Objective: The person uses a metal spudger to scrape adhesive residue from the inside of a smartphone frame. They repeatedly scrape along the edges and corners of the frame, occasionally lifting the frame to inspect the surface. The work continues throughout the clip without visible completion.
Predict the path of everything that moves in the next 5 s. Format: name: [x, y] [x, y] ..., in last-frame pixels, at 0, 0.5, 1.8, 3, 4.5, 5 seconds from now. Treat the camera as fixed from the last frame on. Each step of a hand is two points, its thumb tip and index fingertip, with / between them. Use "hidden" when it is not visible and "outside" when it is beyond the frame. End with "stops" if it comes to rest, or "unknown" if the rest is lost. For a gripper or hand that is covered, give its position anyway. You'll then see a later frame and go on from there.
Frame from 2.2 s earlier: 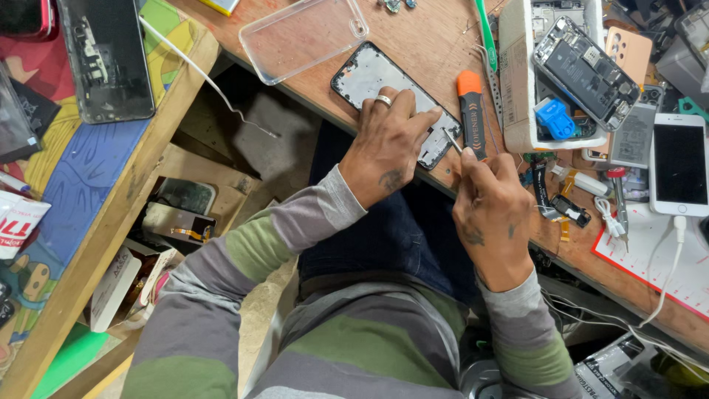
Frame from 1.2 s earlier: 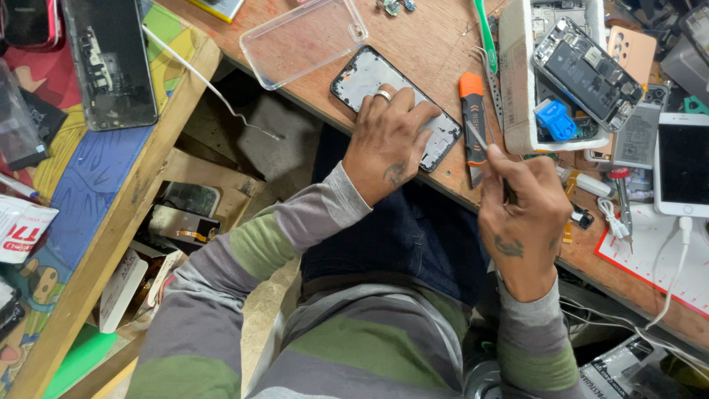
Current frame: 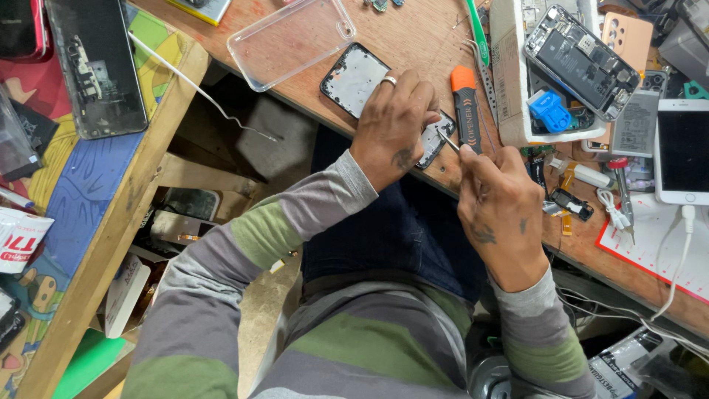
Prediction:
metal spudger: [459, 151] [454, 145] [462, 141] [476, 153] [473, 187] [460, 178]
left hand: [437, 109]/[424, 112] [427, 114]/[424, 108] [424, 114]/[426, 96] [441, 117]/[432, 116] [439, 125]/[435, 110] [433, 130]/[440, 104]
right hand: [464, 163]/[462, 150] [457, 160]/[455, 148] [467, 157]/[465, 139] [477, 167]/[481, 146] [464, 166]/[468, 159] [451, 158]/[458, 153]

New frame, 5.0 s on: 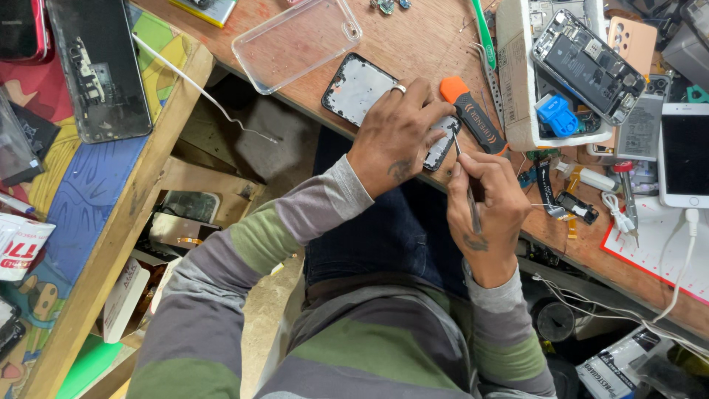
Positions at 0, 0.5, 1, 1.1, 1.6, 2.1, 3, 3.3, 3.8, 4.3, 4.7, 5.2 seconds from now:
metal spudger: [466, 183] [454, 182] [459, 183] [456, 181] [472, 174] [492, 178] [465, 198] [459, 193] [460, 188] [464, 188] [470, 196] [458, 191]
left hand: [439, 134]/[446, 109] [438, 134]/[447, 106] [436, 136]/[444, 105] [436, 135]/[443, 106] [438, 135]/[441, 106] [447, 141]/[451, 117] [445, 129]/[435, 124] stops
right hand: [458, 163]/[464, 157] [448, 162]/[454, 154] [455, 163]/[460, 161] [453, 160]/[458, 158] [462, 158]/[466, 156] [480, 160]/[479, 152] [459, 178]/[464, 176] [454, 175]/[458, 169] [451, 169]/[457, 164] [454, 168]/[462, 164] [462, 172]/[468, 170] [453, 169]/[458, 168]

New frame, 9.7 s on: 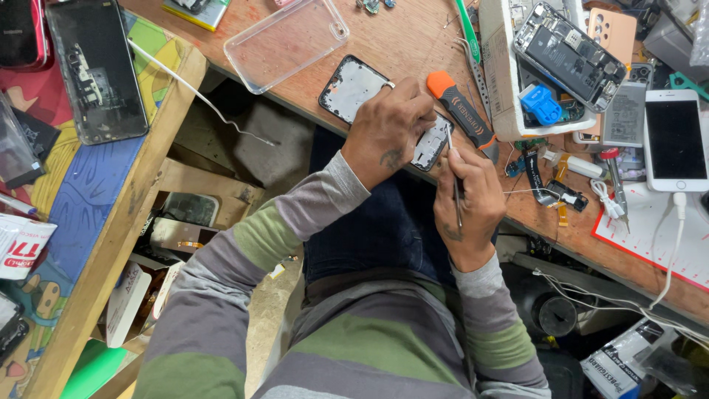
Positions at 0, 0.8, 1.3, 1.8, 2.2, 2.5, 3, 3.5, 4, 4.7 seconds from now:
left hand: [429, 120]/[425, 118] [430, 121]/[423, 118] [428, 121]/[420, 120] [427, 121]/[427, 118] [449, 127]/[440, 125] [443, 119]/[434, 119] [431, 116]/[427, 109] [431, 116]/[427, 110] [433, 121]/[427, 109] [431, 121]/[431, 118]

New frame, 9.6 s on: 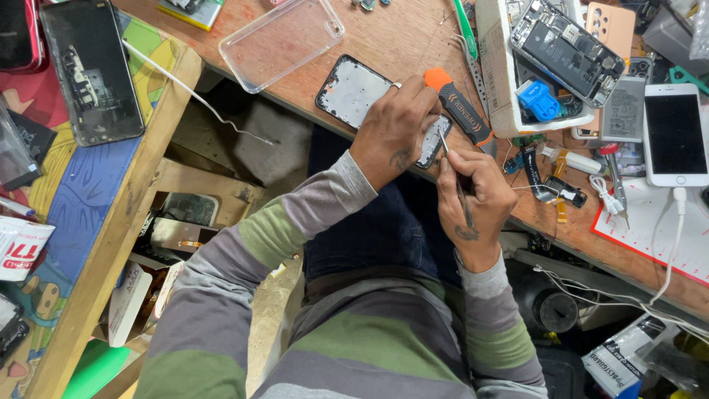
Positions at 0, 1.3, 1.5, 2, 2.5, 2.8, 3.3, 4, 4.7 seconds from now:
metal spudger: [456, 180] [474, 181] [475, 184] [484, 187] [451, 191] [447, 176] [445, 174] [438, 170] [464, 199]
left hand: [434, 117]/[430, 110] [436, 114]/[432, 109] [438, 105]/[416, 110] [426, 166]/[417, 132] [405, 188]/[412, 157] [407, 185]/[412, 156] [407, 184]/[412, 157] [406, 183]/[412, 154] [422, 168]/[417, 132]
right hand: [444, 158]/[451, 156] [463, 164]/[467, 158] [464, 167]/[467, 160] [471, 169]/[478, 159] [438, 176]/[446, 169] [432, 160]/[439, 157] [434, 158]/[442, 160] [427, 156]/[434, 157] [455, 176]/[461, 179]

